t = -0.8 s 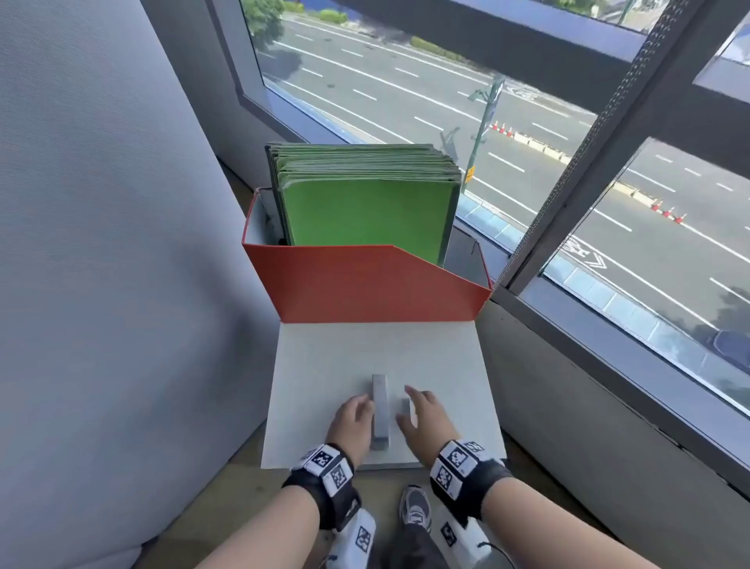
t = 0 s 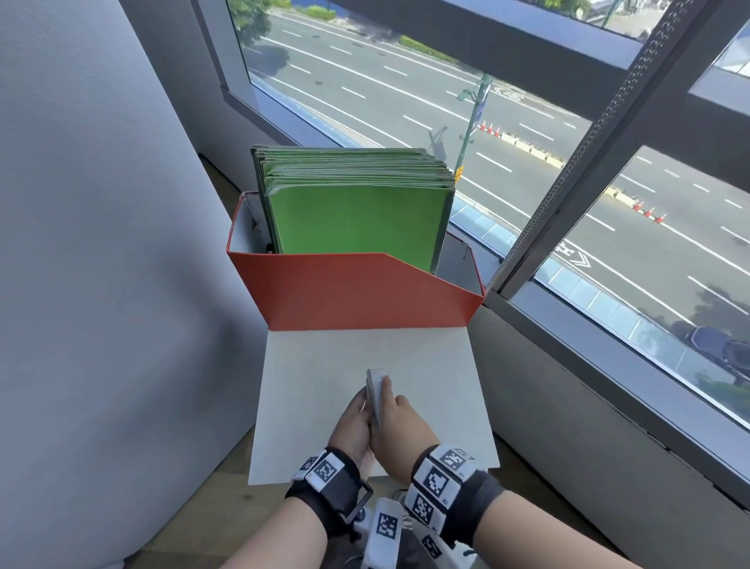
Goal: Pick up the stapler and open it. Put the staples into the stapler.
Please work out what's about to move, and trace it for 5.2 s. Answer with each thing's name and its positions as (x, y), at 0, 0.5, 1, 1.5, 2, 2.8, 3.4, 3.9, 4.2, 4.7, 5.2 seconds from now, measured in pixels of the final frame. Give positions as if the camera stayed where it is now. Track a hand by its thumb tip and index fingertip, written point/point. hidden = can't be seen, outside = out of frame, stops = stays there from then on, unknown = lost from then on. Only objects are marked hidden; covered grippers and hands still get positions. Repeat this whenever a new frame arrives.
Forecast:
light grey stapler: (375, 399) (379, 425) (379, 414) (361, 409) (367, 403) (383, 394) (381, 395) (380, 394) (378, 393) (379, 391) (378, 386)
strip of metal staples: (398, 423) (398, 423) (398, 423) (398, 423) (399, 417) (392, 394) (378, 398) (376, 395) (373, 394) (375, 393) hidden
left hand: (379, 399)/(385, 382) (371, 432)/(388, 407) (368, 432)/(386, 421) (354, 429)/(368, 415) (360, 421)/(374, 408) (374, 408)/(395, 399) (374, 413)/(392, 403) (374, 415)/(392, 403) (372, 413)/(390, 399) (372, 407)/(389, 396) (371, 401)/(386, 386)
right hand: (379, 424)/(388, 372) (392, 398)/(409, 410) (381, 339)/(390, 346) (399, 409)/(398, 393) (398, 425)/(401, 407) (392, 397)/(396, 394) (388, 397)/(385, 392) (385, 392)/(383, 389) (383, 392)/(382, 388) (388, 395)/(383, 388) (381, 413)/(378, 410)

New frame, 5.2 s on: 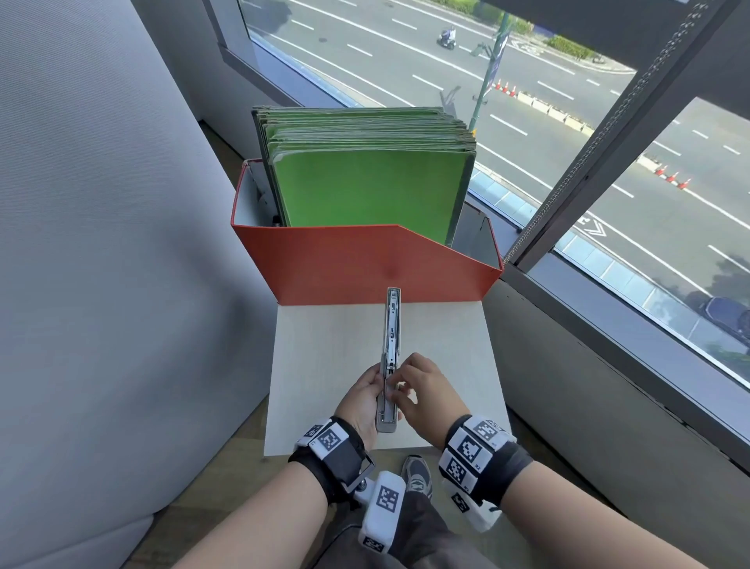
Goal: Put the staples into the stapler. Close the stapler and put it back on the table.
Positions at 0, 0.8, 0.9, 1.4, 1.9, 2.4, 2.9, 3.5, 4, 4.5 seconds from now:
light grey stapler: (390, 363) (402, 374) (402, 378) (397, 370) (393, 385) (397, 381) (396, 383) (385, 339) (379, 312) (378, 315)
left hand: (383, 377)/(399, 362) (395, 391)/(412, 382) (396, 395)/(412, 384) (388, 391)/(406, 377) (378, 352)/(406, 370) (410, 369)/(410, 369) (410, 376)/(408, 374) (368, 328)/(358, 324) (359, 308)/(355, 312) (363, 318)/(352, 316)
right hand: (394, 390)/(391, 387) (409, 306)/(411, 303) (406, 309)/(407, 309) (400, 309)/(398, 297) (398, 392)/(391, 377) (398, 400)/(402, 405) (397, 406)/(392, 411) (403, 331)/(405, 346) (396, 301)/(400, 315) (400, 304)/(404, 310)

